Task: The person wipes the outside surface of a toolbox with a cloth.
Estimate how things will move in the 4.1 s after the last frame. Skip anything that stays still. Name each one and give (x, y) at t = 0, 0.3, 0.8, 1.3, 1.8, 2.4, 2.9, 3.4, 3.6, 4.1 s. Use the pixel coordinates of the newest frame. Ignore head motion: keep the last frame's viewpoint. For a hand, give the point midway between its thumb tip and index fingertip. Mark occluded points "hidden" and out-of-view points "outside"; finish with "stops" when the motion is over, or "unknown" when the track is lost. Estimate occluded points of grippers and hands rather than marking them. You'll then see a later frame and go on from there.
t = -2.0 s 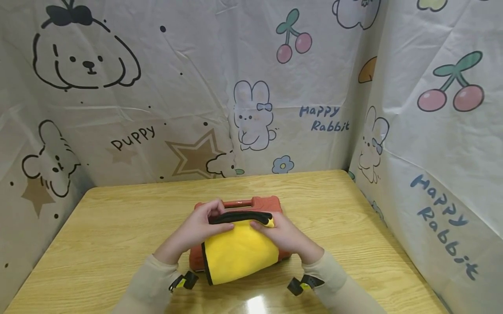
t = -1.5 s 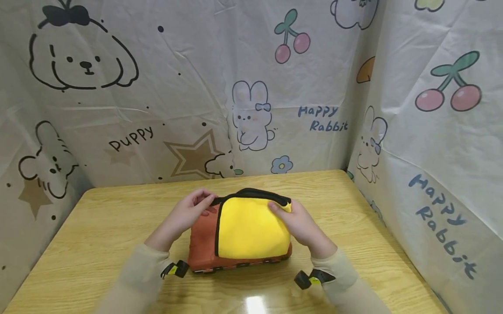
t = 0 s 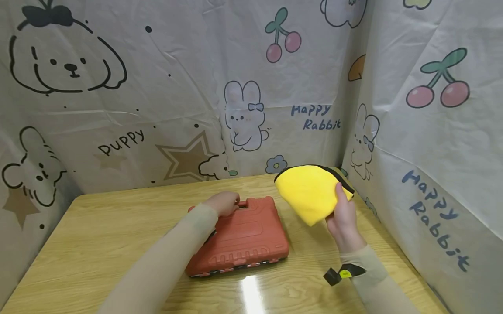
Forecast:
red and black toolbox: (237, 237) (237, 237) (237, 236) (236, 236) (233, 227) (227, 211) (226, 206) (228, 210) (228, 214) (229, 221)
yellow cloth with black trim: (311, 192) (316, 200) (319, 203) (319, 203) (318, 202) stops
left hand: (234, 204) (235, 206) (230, 206) (231, 205) (227, 196) (226, 177) (229, 183) (235, 195) (237, 201) (238, 219)
right hand: (325, 180) (329, 190) stops

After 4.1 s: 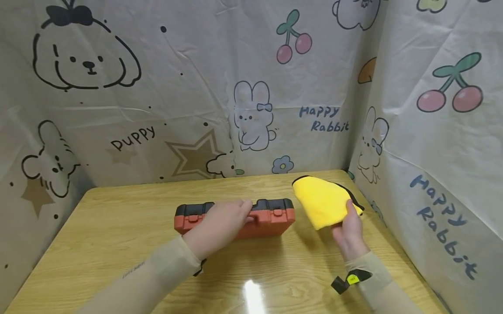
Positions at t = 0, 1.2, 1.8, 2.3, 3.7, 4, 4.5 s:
red and black toolbox: (235, 218) (242, 241) stops
yellow cloth with black trim: (325, 200) (323, 201) (322, 203) (321, 204) (296, 196) (295, 197) (282, 190)
left hand: (244, 217) (252, 270) (252, 273) (252, 272) (199, 219) unknown
right hand: (337, 194) (335, 193) (334, 194) (333, 195) (307, 185) (306, 185) (289, 180)

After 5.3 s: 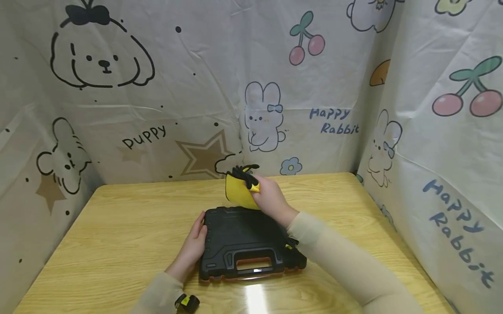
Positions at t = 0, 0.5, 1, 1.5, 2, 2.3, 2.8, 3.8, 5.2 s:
yellow cloth with black trim: (243, 188) (230, 211) (229, 215) (231, 224) (232, 244) (233, 256) (232, 255) (244, 212) (248, 230)
right hand: (242, 184) (216, 215) (215, 222) (216, 235) (216, 262) (220, 276) (223, 274) (232, 220) (239, 245)

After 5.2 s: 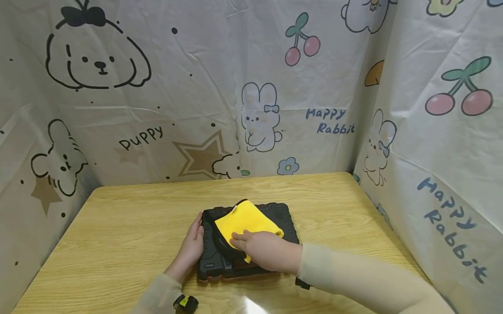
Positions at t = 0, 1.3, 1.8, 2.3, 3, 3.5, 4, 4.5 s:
yellow cloth with black trim: (246, 229) (250, 236) (253, 217) (254, 208) (256, 209) (259, 221) (264, 241) (267, 255)
right hand: (237, 245) (241, 249) (242, 226) (241, 211) (245, 213) (250, 231) (257, 252) (261, 268)

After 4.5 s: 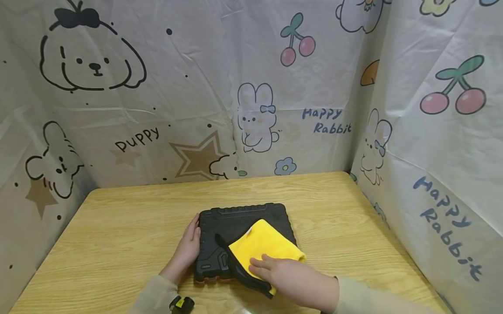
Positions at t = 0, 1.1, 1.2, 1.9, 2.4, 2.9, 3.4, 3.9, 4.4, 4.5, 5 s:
yellow cloth with black trim: (264, 256) (264, 218) (264, 216) (269, 207) (272, 217) (278, 239) (283, 255) (285, 242) (280, 218) (278, 215) (273, 205)
right hand: (257, 269) (258, 226) (258, 223) (263, 210) (267, 225) (272, 251) (278, 268) (282, 250) (275, 226) (274, 222) (271, 210)

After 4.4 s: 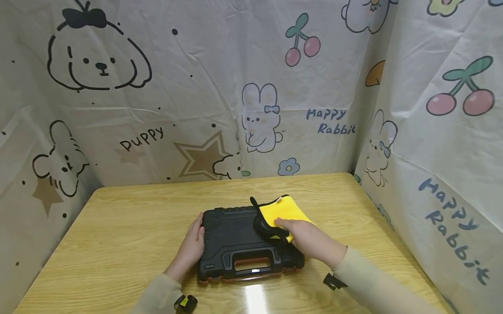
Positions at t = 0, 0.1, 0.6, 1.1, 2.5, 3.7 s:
yellow cloth with black trim: (284, 219) (282, 216) (277, 206) (276, 204) (316, 212) hidden
right hand: (279, 226) (278, 223) (274, 210) (279, 205) (312, 215) unknown

